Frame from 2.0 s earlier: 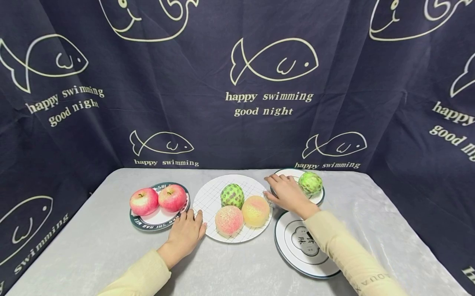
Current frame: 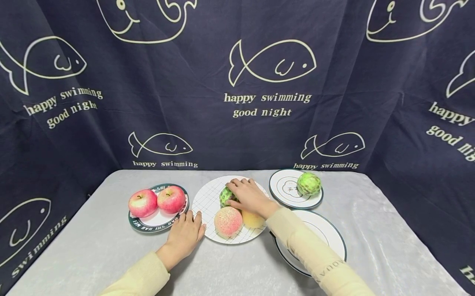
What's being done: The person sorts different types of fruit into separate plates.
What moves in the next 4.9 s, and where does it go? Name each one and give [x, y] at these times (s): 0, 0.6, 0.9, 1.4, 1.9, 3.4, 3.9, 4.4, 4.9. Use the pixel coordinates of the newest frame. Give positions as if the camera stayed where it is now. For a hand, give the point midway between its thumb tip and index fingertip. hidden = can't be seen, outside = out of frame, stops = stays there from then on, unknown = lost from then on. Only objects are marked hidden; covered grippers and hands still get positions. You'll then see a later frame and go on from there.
green custard apple: [230, 197] [230, 197] [230, 197] [230, 197] [230, 197] [234, 191] [241, 186] [252, 184] [263, 183]
right hand: [230, 195] [229, 195] [229, 195] [229, 196] [229, 196] [234, 190] [240, 185] [252, 183] [263, 182]

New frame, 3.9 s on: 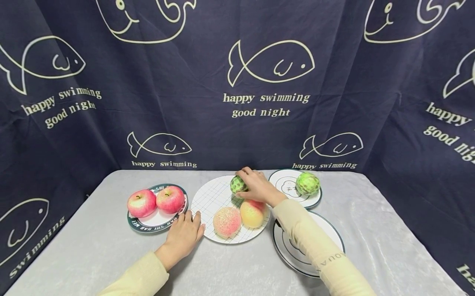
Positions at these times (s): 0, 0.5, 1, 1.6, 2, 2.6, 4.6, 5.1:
green custard apple: [240, 186] [251, 184] [262, 183] [276, 182] [280, 182] [282, 184] stops
right hand: [239, 185] [251, 183] [262, 182] [275, 181] [280, 181] stops

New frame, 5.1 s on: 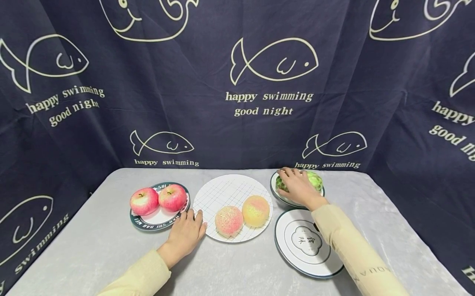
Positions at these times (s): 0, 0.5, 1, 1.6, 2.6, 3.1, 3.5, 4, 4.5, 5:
yellow peach: [256, 211] [256, 211] [256, 211] [256, 211] [256, 211] [256, 211] [256, 211] [256, 210] [263, 208] [273, 207]
right hand: [282, 181] [275, 185] [268, 190] [257, 198] [254, 211] [254, 213] [254, 214] [255, 211] [262, 209] [272, 208]

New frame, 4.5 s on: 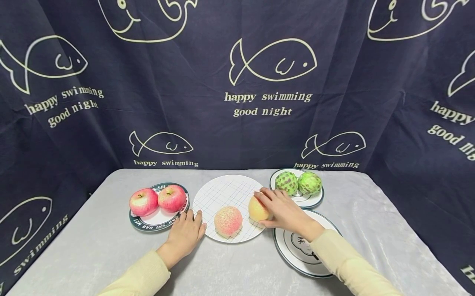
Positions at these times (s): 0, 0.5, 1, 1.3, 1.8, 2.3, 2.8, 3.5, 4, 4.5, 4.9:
yellow peach: [262, 208] [272, 207] [282, 208] [288, 210] [297, 212] [304, 215] [306, 217] stops
right hand: [261, 210] [271, 208] [282, 209] [289, 211] [297, 212] [304, 216] [305, 219] [305, 219] [297, 214] [286, 214] [273, 216]

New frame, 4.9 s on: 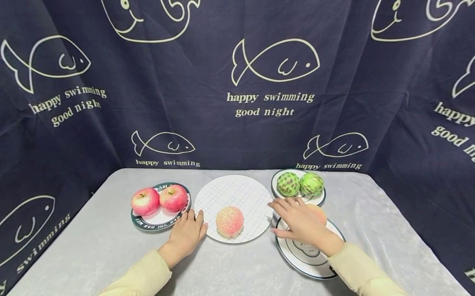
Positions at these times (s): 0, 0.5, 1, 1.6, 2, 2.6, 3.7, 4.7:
pink speckled peach: [230, 222] [230, 222] [230, 222] [230, 222] [230, 222] [230, 222] [232, 222] [252, 220]
right hand: [274, 217] [260, 220] [246, 224] [233, 223] [229, 224] [228, 225] [230, 225] [251, 224]

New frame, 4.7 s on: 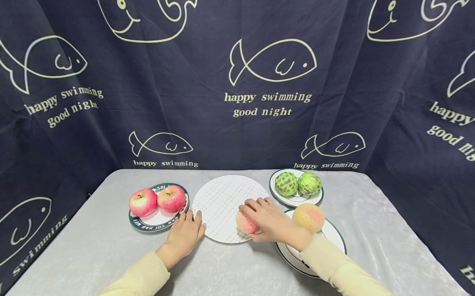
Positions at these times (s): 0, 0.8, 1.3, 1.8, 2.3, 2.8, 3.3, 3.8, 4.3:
pink speckled peach: [250, 220] [268, 220] [278, 224] [287, 229] [291, 235] [292, 238] [293, 240] [293, 240] hidden
right hand: [249, 224] [267, 223] [278, 229] [287, 234] [290, 241] [292, 245] stops

